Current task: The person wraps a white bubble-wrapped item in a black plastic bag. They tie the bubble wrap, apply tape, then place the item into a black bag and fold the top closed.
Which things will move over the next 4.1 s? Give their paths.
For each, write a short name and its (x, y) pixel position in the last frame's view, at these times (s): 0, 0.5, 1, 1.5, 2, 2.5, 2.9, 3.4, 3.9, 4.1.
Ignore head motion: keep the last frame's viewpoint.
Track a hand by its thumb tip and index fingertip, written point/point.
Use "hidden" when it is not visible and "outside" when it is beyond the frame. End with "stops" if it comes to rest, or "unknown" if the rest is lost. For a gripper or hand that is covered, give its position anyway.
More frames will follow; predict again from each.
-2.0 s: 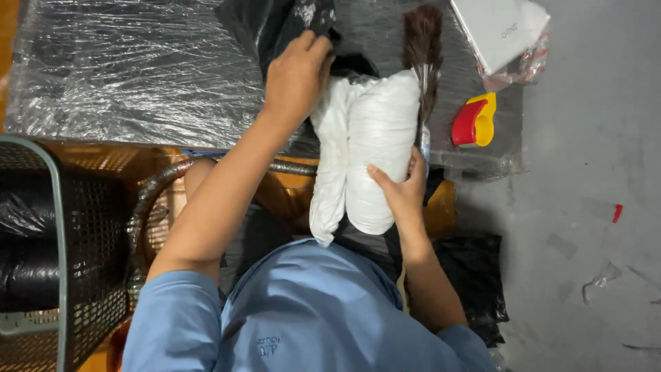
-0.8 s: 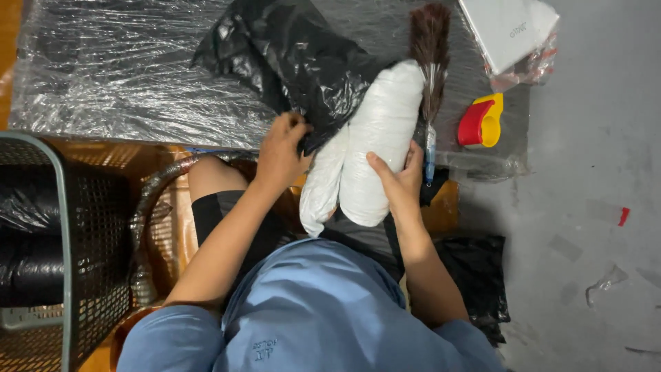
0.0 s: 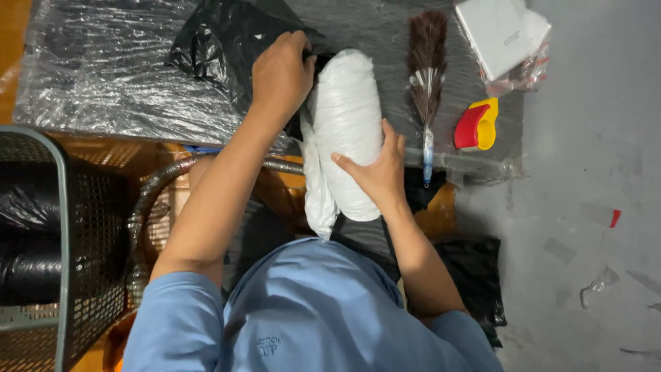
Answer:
white wrapped bundle: (343, 139) (332, 147) (343, 179) (342, 166) (341, 155) hidden hidden hidden (347, 142) (340, 138)
black plastic bag: (240, 52) (238, 48) (291, 60) (348, 69) (367, 69) (368, 75) (370, 75) (363, 72) (337, 72) (340, 75)
left hand: (309, 58)/(304, 54) (335, 69)/(335, 59) (365, 143)/(357, 103) (336, 83)/(281, 46) (340, 112)/(307, 52) (343, 134)/(307, 62) (324, 132)/(312, 92) (339, 111)/(314, 92) (313, 141)/(289, 122) (308, 144)/(291, 104)
right hand: (336, 157)/(384, 122) (318, 166)/(364, 110) (345, 153)/(377, 101) (361, 123)/(412, 98) (380, 152)/(407, 119) (367, 145)/(409, 108) (345, 151)/(389, 118) (365, 120)/(397, 116) (366, 152)/(394, 116) (376, 146)/(392, 125)

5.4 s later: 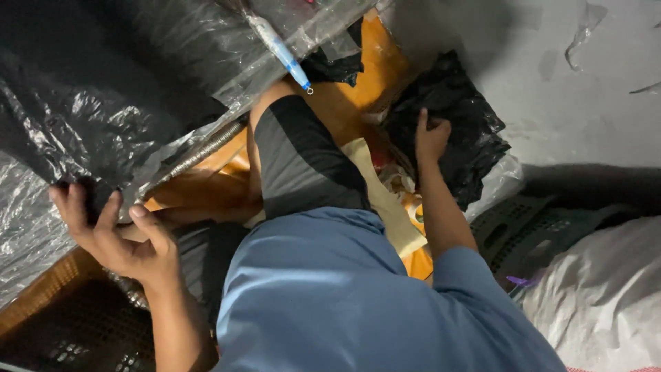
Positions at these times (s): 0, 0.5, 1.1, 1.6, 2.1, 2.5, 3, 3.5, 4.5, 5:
black plastic bag: (454, 124) (446, 117) (233, 128) (142, 181) (83, 211) (87, 220) (117, 230) (71, 305) (131, 327) (157, 308)
black plastic bag: hidden hidden (318, 144) (332, 150) (459, 130) (441, 141) (314, 301) stops
left hand: (127, 210)/(121, 199) (110, 236)/(107, 220) (212, 211)/(181, 181) (99, 226)/(102, 232) (3, 294)/(10, 277) outside/(22, 276) (86, 302)/(80, 296) outside/(104, 348) (89, 305)/(108, 270) (184, 339)/(175, 292)
right hand: (425, 110)/(431, 122) (443, 96)/(441, 100) (222, 244)/(240, 234) (326, 123)/(328, 119) (487, 116)/(497, 126) (441, 100)/(443, 100) (179, 169)/(176, 167) (176, 298)/(176, 305) (222, 288)/(212, 283) (198, 303)/(182, 309)

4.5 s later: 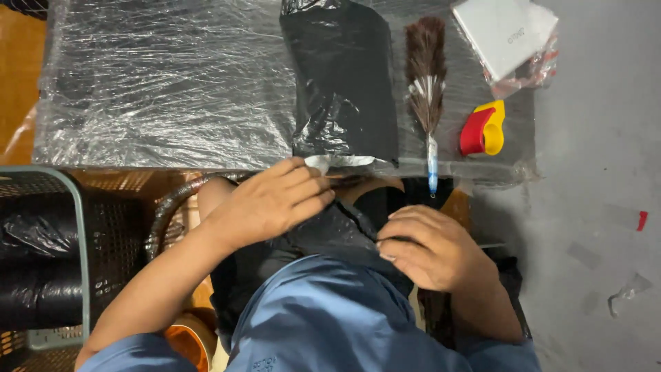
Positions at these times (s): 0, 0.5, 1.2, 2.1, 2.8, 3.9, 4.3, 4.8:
black plastic bag: (330, 232) (373, 230) (379, 207) (363, 214) (355, 213) (447, 88) (469, 59) (412, 58)
left hand: (322, 203)/(332, 195) (364, 261)/(366, 234) (353, 252)/(351, 218) (306, 117)/(309, 123) (301, 135)/(298, 140) (291, 75)/(303, 85) (308, 73)/(300, 94) (308, 75)/(305, 72)
right hand: (389, 253)/(376, 248) (385, 248)/(374, 244) (436, 238)/(426, 230) (466, 146)/(464, 137) (401, 132)/(400, 143) (399, 118)/(390, 119) (418, 144)/(412, 132) (437, 166)/(435, 145)

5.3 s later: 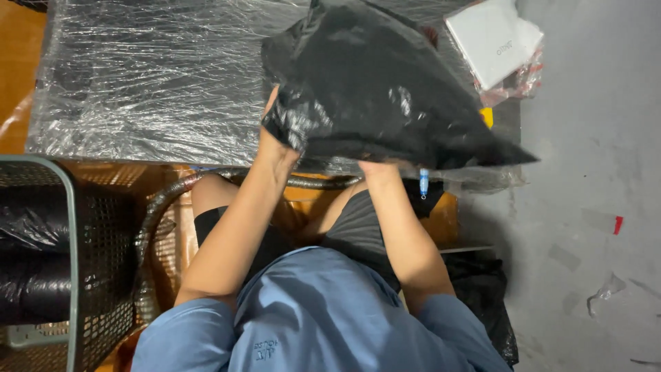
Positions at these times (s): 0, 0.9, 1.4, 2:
black plastic bag: (382, 98) (307, 223) (310, 224) (315, 207)
left hand: (295, 84)/(295, 82) (270, 150)/(271, 142) (285, 152)/(281, 150) (285, 123)/(276, 129)
right hand: (401, 143)/(408, 120) (372, 172)/(376, 161) (375, 164)/(378, 164) (372, 131)/(370, 133)

